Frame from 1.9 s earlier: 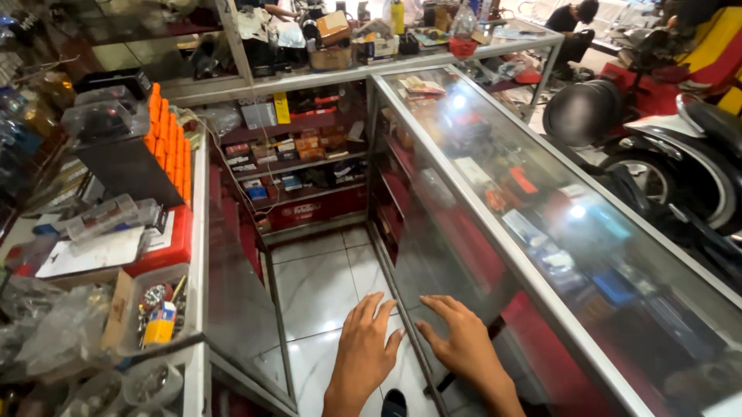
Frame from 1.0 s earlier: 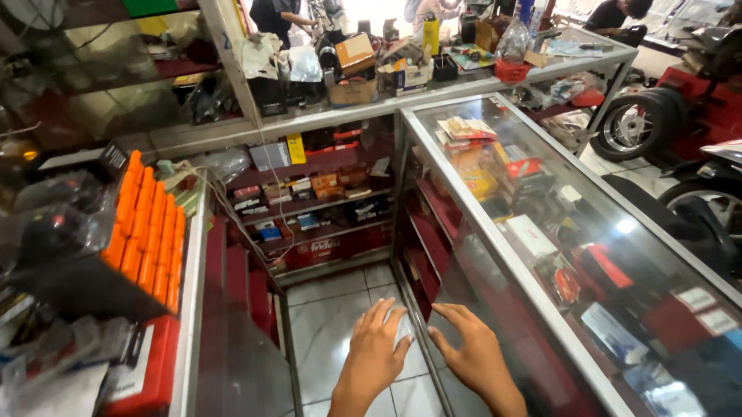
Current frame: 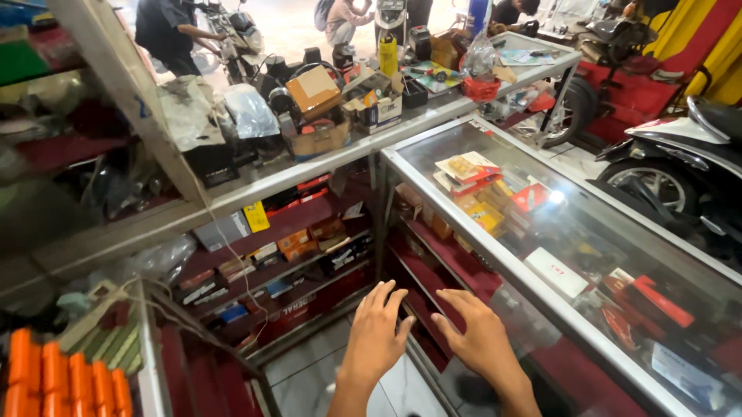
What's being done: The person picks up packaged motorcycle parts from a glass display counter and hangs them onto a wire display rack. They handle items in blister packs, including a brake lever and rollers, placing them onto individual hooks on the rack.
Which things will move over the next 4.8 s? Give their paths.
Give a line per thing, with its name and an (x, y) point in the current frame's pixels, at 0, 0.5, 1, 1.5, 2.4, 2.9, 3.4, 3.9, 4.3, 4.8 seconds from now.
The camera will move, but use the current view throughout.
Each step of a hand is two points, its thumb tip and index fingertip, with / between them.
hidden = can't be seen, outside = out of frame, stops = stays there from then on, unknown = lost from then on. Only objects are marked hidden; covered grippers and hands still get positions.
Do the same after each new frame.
white and red Yamagata blister pack of yellow rollers: (467, 169) (467, 169) (467, 169) (400, 191) (418, 196) (396, 182) (375, 253) (321, 413) outside outside
left hand: (411, 320)/(403, 289) (405, 271)/(399, 245) (404, 249)/(400, 224) (393, 227)/(391, 204) (418, 220)/(413, 195) (389, 220)/(400, 199) (381, 260)/(399, 278) (348, 407)/outside outside outside
right hand: (436, 316)/(440, 292) (424, 266)/(431, 247) (431, 251)/(439, 235) (413, 251)/(427, 239) (397, 235)/(430, 221) (382, 235)/(422, 228) (355, 286)/(406, 287) outside outside outside

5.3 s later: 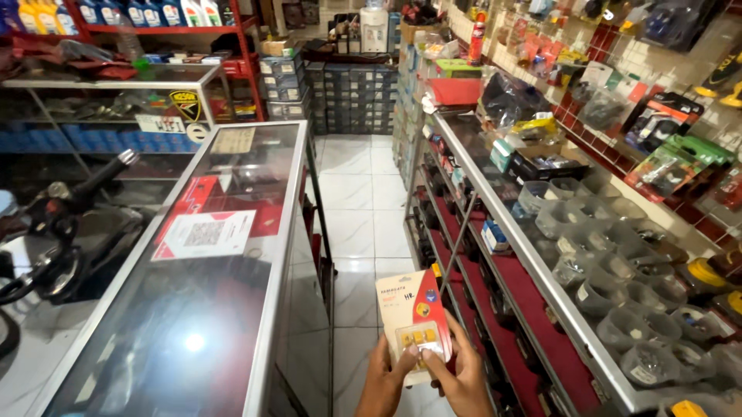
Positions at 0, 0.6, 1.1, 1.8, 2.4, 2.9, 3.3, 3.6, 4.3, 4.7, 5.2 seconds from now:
white and red Yamagata blister pack of yellow rollers: (414, 321) (431, 249) (450, 193) (432, 148) (407, 126) (406, 97) (410, 80) (413, 76) (414, 57) (413, 54) (422, 49)
left hand: (415, 348)/(411, 327) (431, 270)/(421, 248) (448, 217)/(424, 177) (428, 168)/(418, 141) (404, 148)/(403, 131) (404, 111)/(403, 97) (408, 87)/(408, 73) (411, 82)/(411, 69) (408, 66)/(404, 45) (406, 63)/(403, 44) (414, 53)/(416, 40)
right hand: (427, 353)/(444, 310) (440, 273)/(457, 242) (457, 221)/(471, 193) (439, 172)/(451, 147) (413, 135)/(423, 120) (408, 115)/(412, 99) (411, 100)/(415, 88) (413, 96)/(417, 84) (411, 72)/(418, 62) (409, 70)/(417, 59) (417, 63)/(427, 55)

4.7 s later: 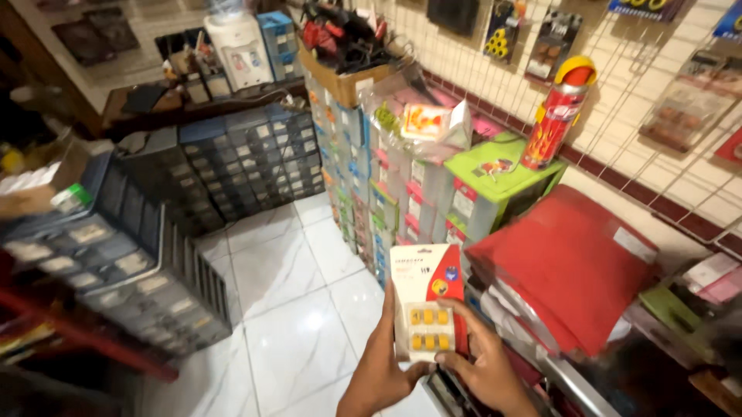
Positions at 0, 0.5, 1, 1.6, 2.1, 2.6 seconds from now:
white and red Yamagata blister pack of yellow rollers: (428, 303) (430, 247) (487, 207) (535, 198) (516, 159) outside
left hand: (434, 369)/(389, 282) (426, 291)/(401, 224) (472, 239)/(476, 187) (492, 192)/(513, 165) (479, 151)/(500, 145) (469, 36)/outside
right hand: (438, 359)/(440, 304) (434, 296)/(443, 250) (477, 257)/(502, 223) (525, 253)/(554, 230) (510, 218)/(522, 195) (513, 48)/(547, 11)

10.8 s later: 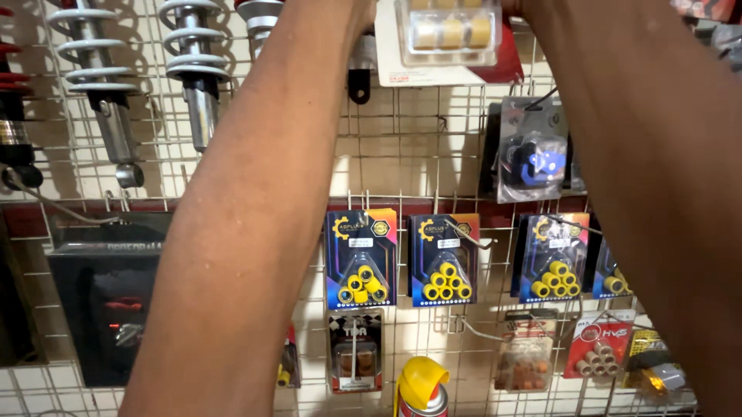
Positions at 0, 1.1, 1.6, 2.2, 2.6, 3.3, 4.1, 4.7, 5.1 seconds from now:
white and red Yamagata blister pack of yellow rollers: hidden (425, 137) (429, 143) (426, 139) (426, 143) (427, 142) (394, 159) stops

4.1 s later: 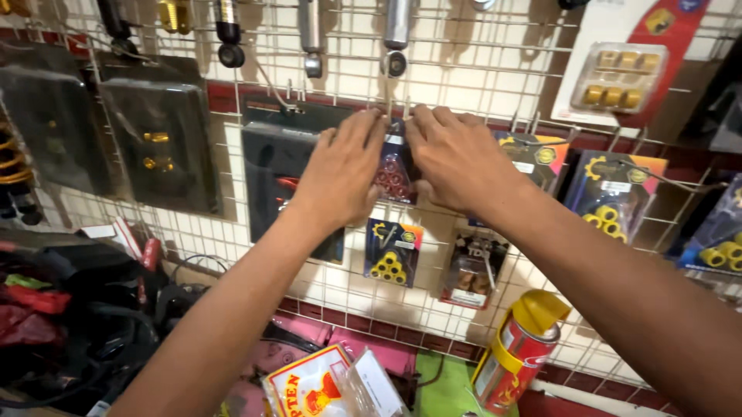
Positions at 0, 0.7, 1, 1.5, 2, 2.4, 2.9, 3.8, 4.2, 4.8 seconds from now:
white and red Yamagata blister pack of yellow rollers: (626, 56) (626, 56) (626, 56) (689, 22) (667, 42) (669, 39) (707, 35) stops
left hand: (376, 191)/(381, 122) (369, 184)/(390, 115) (371, 183)/(377, 108) (668, 35)/outside outside outside (729, 81)/outside (718, 178)/outside (725, 154)/outside (713, 147)/outside
right hand: (421, 189)/(417, 124) (427, 196)/(416, 121) (436, 202)/(427, 130) (678, 91)/(705, 15) (665, 121)/(679, 30) outside outside outside outside outside

